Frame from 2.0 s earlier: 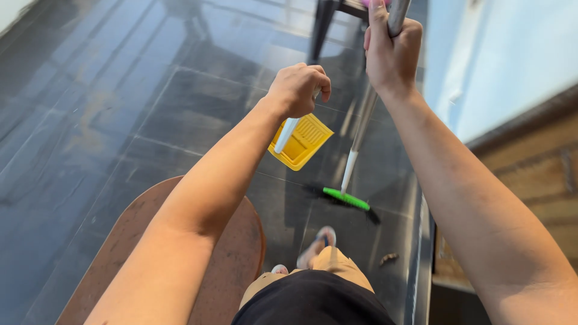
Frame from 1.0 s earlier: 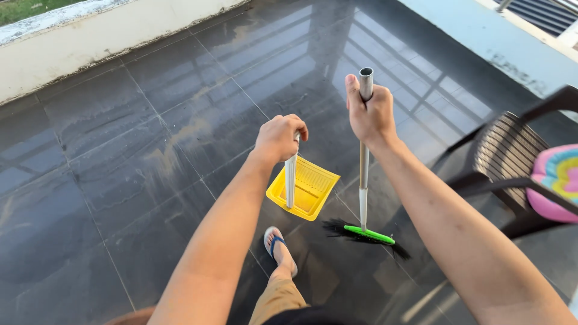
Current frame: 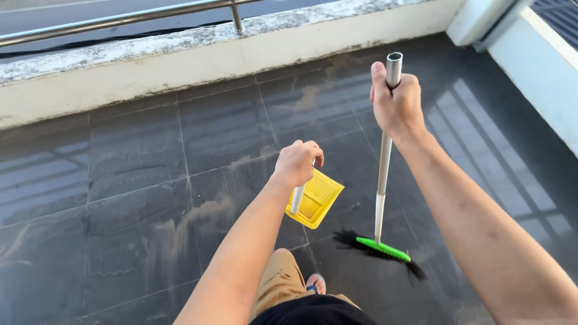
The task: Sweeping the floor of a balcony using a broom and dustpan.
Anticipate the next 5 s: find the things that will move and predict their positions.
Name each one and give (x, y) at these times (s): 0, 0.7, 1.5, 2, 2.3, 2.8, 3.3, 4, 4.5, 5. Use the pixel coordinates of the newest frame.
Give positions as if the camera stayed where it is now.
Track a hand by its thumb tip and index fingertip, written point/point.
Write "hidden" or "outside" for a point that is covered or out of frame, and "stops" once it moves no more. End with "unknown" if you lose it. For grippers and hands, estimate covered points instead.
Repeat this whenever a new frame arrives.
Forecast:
broom with green head and metal handle: (382, 185) (409, 25) outside outside outside outside outside outside outside outside
yellow dustpan with white handle: (313, 199) (327, 140) (357, 106) (342, 99) (335, 110) (331, 117) (339, 119) stops
left hand: (309, 161)/(318, 163) (346, 64)/(353, 63) (376, 27)/(380, 26) (378, 36)/(380, 36) (377, 49)/(379, 47) (379, 61)/(368, 62) outside outside outside outside
right hand: (376, 62)/(377, 103) outside outside outside outside outside outside outside outside outside

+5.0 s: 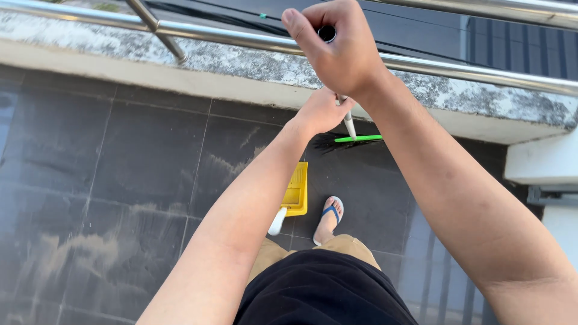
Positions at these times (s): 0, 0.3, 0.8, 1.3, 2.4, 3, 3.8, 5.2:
broom with green head and metal handle: (348, 117) (296, 118) (283, 113) (275, 132) (271, 100) (286, 98) (339, 189) (372, 173)
yellow dustpan with white handle: (295, 190) (295, 190) (295, 190) (295, 190) (295, 190) (295, 190) (295, 190) (282, 188)
left hand: (354, 99)/(350, 97) (325, 107)/(331, 96) (308, 125)/(304, 123) (301, 136)/(293, 131) (284, 120)/(284, 119) (301, 117)/(304, 114) (330, 188)/(339, 183) (286, 223)/(279, 229)
right hand: (288, 18)/(313, 47) (239, 23)/(258, 46) (243, 56)/(259, 85) (242, 95)/(252, 125) (274, 50)/(249, 81) (258, 56)/(262, 75) (331, 162)/(326, 190) (366, 170)/(365, 168)

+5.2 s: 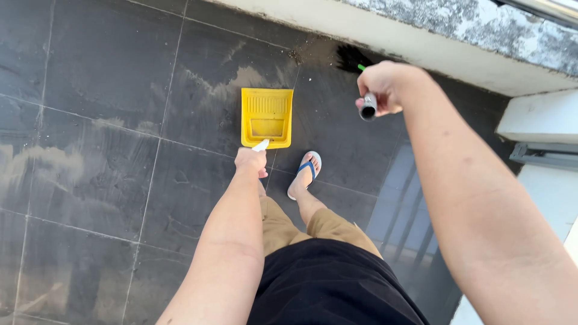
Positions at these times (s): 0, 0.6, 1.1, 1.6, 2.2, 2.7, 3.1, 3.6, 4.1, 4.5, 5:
broom with green head and metal handle: (368, 97) (356, 81) (317, 101) (306, 109) (282, 141) (279, 133) (278, 95) (275, 77) (313, 105) (335, 122) (353, 124)
yellow dustpan with white handle: (266, 118) (267, 112) (266, 109) (269, 122) (268, 123) (268, 124) (264, 128) (267, 144) (287, 149) (332, 150) (305, 154)
left hand: (265, 150)/(257, 156) (259, 144)/(251, 135) (252, 147)/(243, 136) (249, 150)/(240, 145) (252, 155)/(243, 148) (252, 161)/(243, 153) (242, 164)/(235, 158) (270, 188)/(261, 181) (302, 198)/(291, 191) (328, 203)/(317, 192) (338, 205)/(325, 199)
right hand: (362, 92)/(362, 91) (361, 96)/(360, 106) (323, 126)/(324, 133) (306, 142)/(312, 142) (291, 169)/(294, 165) (291, 166)/(295, 165) (295, 122)/(298, 129) (303, 87)/(304, 94) (352, 121)/(342, 120) (379, 148)/(360, 133) (397, 147)/(380, 132)

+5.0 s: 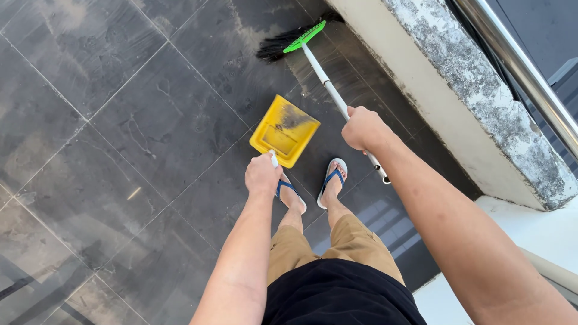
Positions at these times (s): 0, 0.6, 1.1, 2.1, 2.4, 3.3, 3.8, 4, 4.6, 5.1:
broom with green head and metal handle: (331, 90) (331, 149) (344, 151) (375, 154) (377, 135) (352, 95) (359, 128) (343, 141) (311, 132) (309, 121)
yellow dustpan with white handle: (284, 131) (277, 135) (277, 140) (297, 149) (297, 151) (297, 154) (294, 153) (284, 155) (273, 146) (273, 145)
left hand: (279, 167)/(271, 156) (280, 161)/(267, 152) (275, 168)/(268, 163) (307, 169)/(292, 165) (299, 175)/(286, 170) (290, 184)/(278, 176) (278, 180)/(269, 168) (268, 176)/(261, 164) (250, 171)/(246, 157) (243, 177)/(246, 161)
right hand: (356, 131)/(351, 116) (366, 186)/(368, 200) (387, 177)/(390, 190) (414, 179)/(403, 178) (418, 157)/(411, 160) (383, 123)/(373, 106) (383, 171)/(375, 160) (361, 186)/(356, 173) (312, 169)/(309, 153) (307, 147)/(307, 143)

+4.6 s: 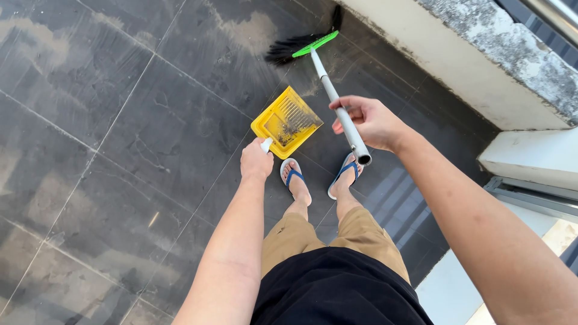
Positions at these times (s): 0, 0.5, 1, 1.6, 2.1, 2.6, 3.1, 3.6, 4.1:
broom with green head and metal handle: (329, 87) (322, 78) (356, 67) (321, 84) (292, 132) (301, 106) (321, 99) (326, 133) (329, 75)
yellow dustpan with white handle: (286, 123) (285, 122) (284, 122) (285, 128) (269, 130) (283, 133) (283, 131) (279, 137) (274, 137)
left hand: (270, 153)/(263, 140) (264, 161)/(263, 144) (273, 158)/(267, 145) (276, 165)/(268, 159) (280, 166)/(269, 159) (279, 156)/(266, 149) (275, 159)/(263, 152) (275, 157)/(268, 150) (263, 161)/(253, 157)
right hand: (338, 123)/(330, 110) (326, 105)/(325, 102) (349, 70)/(354, 72) (320, 94)/(324, 97) (282, 153)/(284, 151) (308, 114)/(306, 114) (308, 118)/(325, 123) (330, 138)/(331, 137) (325, 85)/(336, 89)

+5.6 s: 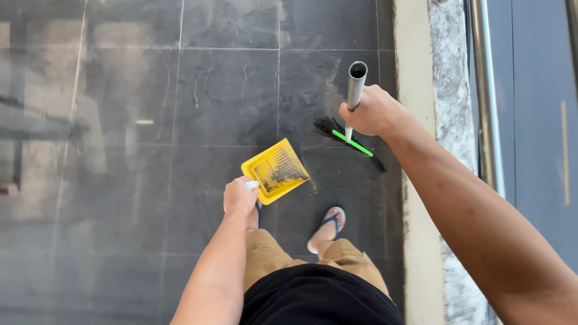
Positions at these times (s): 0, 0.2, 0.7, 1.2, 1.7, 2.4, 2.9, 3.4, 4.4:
broom with green head and metal handle: (350, 117) (370, 134) (370, 172) (371, 162) (374, 210) (392, 221) (377, 190) (392, 243) (288, 237)
yellow dustpan with white handle: (275, 172) (286, 188) (303, 237) (324, 239) (330, 236) (333, 240) (339, 242) (338, 244) (281, 290)
left hand: (257, 189)/(251, 179) (269, 211)/(259, 201) (296, 256)/(284, 246) (333, 258)/(319, 254) (339, 251)/(325, 250) (337, 258)/(324, 257) (349, 263)/(335, 265) (344, 263)/(331, 265) (302, 305)/(291, 308)
right hand: (344, 106)/(356, 115) (363, 117)/(376, 124) (364, 161)/(373, 164) (368, 167)/(369, 158) (374, 220)/(378, 215) (388, 221)/(394, 213) (372, 199)/(383, 194) (390, 244)/(392, 237) (292, 245)/(299, 236)

